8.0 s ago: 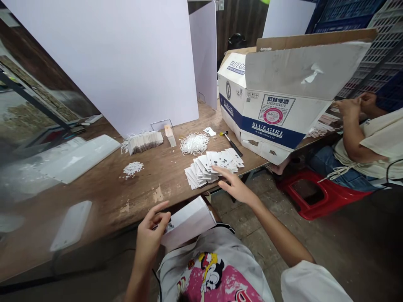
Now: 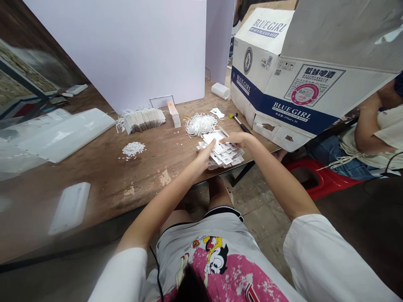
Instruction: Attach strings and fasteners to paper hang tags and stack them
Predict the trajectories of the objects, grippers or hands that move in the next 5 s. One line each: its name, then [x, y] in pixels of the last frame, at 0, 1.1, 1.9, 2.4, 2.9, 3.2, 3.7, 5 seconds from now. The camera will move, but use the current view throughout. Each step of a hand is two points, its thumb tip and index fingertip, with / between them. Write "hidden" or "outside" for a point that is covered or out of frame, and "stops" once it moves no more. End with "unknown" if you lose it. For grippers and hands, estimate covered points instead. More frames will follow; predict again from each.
right hand: [218, 144]/[223, 142] [215, 140]/[215, 142] [218, 139]/[217, 139] [227, 135]/[227, 130] [229, 135]/[228, 130] [235, 135]/[231, 131] [228, 140]/[234, 126] [248, 135]/[243, 125]

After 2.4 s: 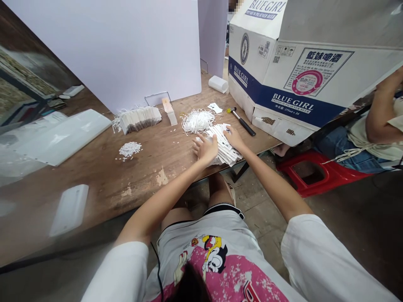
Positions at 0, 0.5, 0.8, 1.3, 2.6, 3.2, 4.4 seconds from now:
small stack of white tags: hidden hidden hidden hidden [247, 127] [249, 121] [161, 157]
left hand: [214, 135]/[197, 134] [242, 161]/[233, 143] [235, 156]/[232, 140] [234, 156]/[227, 139] [204, 194]/[209, 187] [196, 199]/[203, 192] [150, 158]/[153, 156]
right hand: [224, 131]/[225, 126] [227, 132]/[226, 127] [232, 131]/[229, 127] [225, 137]/[232, 122] [246, 130]/[241, 120] [248, 125]/[248, 115] [163, 163]/[166, 151]

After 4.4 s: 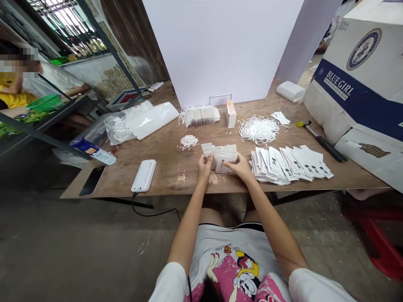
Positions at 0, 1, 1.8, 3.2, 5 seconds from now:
small stack of white tags: [220, 156] [220, 162] [224, 158] [226, 164] [229, 162]
left hand: [212, 154]/[212, 153] [237, 175]/[212, 157] [225, 165]/[221, 158] [229, 171]/[223, 157] [215, 159]/[227, 154]
right hand: [222, 162]/[225, 151] [223, 170]/[223, 162] [225, 162]/[232, 148] [228, 169]/[228, 159] [244, 159]/[236, 155]

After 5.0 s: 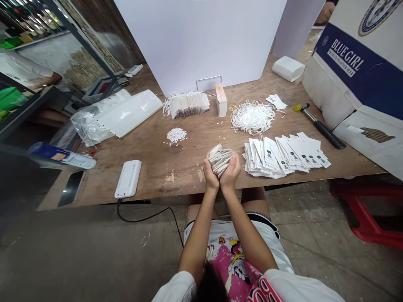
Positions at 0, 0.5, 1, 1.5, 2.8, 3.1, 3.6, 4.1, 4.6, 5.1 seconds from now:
small stack of white tags: [220, 159] [223, 160] [221, 160] [228, 162] [220, 165] [225, 167] [223, 164] [226, 161] [220, 161] [223, 164]
left hand: [203, 158]/[217, 150] [206, 159]/[218, 152] [208, 159]/[221, 151] [213, 160]/[226, 152] [229, 180]/[220, 153] [232, 182]/[225, 153] [232, 174]/[223, 149] [238, 176]/[221, 143] [233, 174]/[221, 148] [229, 179]/[222, 150]
right hand: [235, 155]/[227, 150] [237, 156]/[227, 151] [239, 156]/[228, 149] [242, 155]/[230, 148] [235, 155]/[226, 159] [241, 152]/[230, 158] [242, 145]/[232, 149] [232, 141]/[226, 147] [228, 175]/[225, 155] [220, 180]/[222, 149]

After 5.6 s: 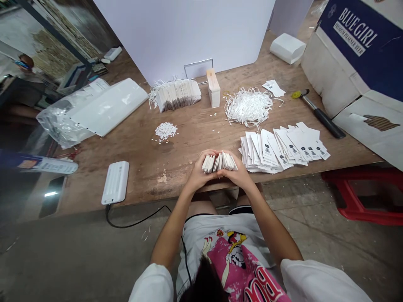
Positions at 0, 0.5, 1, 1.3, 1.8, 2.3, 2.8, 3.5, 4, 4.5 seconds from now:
small stack of white tags: [219, 163] [220, 162] [215, 165] [215, 168] [212, 170] [217, 170] [218, 170] [219, 170] [220, 171] [214, 172]
left hand: [224, 174]/[216, 156] [225, 177]/[213, 157] [221, 177]/[216, 157] [220, 177]/[218, 159] [224, 179]/[218, 162] [226, 180]/[222, 164] [227, 184]/[223, 162] [227, 184]/[223, 164] [226, 182]/[222, 169] [213, 178]/[214, 158]
right hand: [215, 171]/[217, 153] [215, 170]/[217, 154] [209, 177]/[211, 158] [213, 177]/[212, 150] [225, 176]/[217, 152] [223, 181]/[216, 169] [221, 182]/[224, 151] [219, 181]/[217, 160] [213, 187]/[210, 159] [206, 180]/[207, 164]

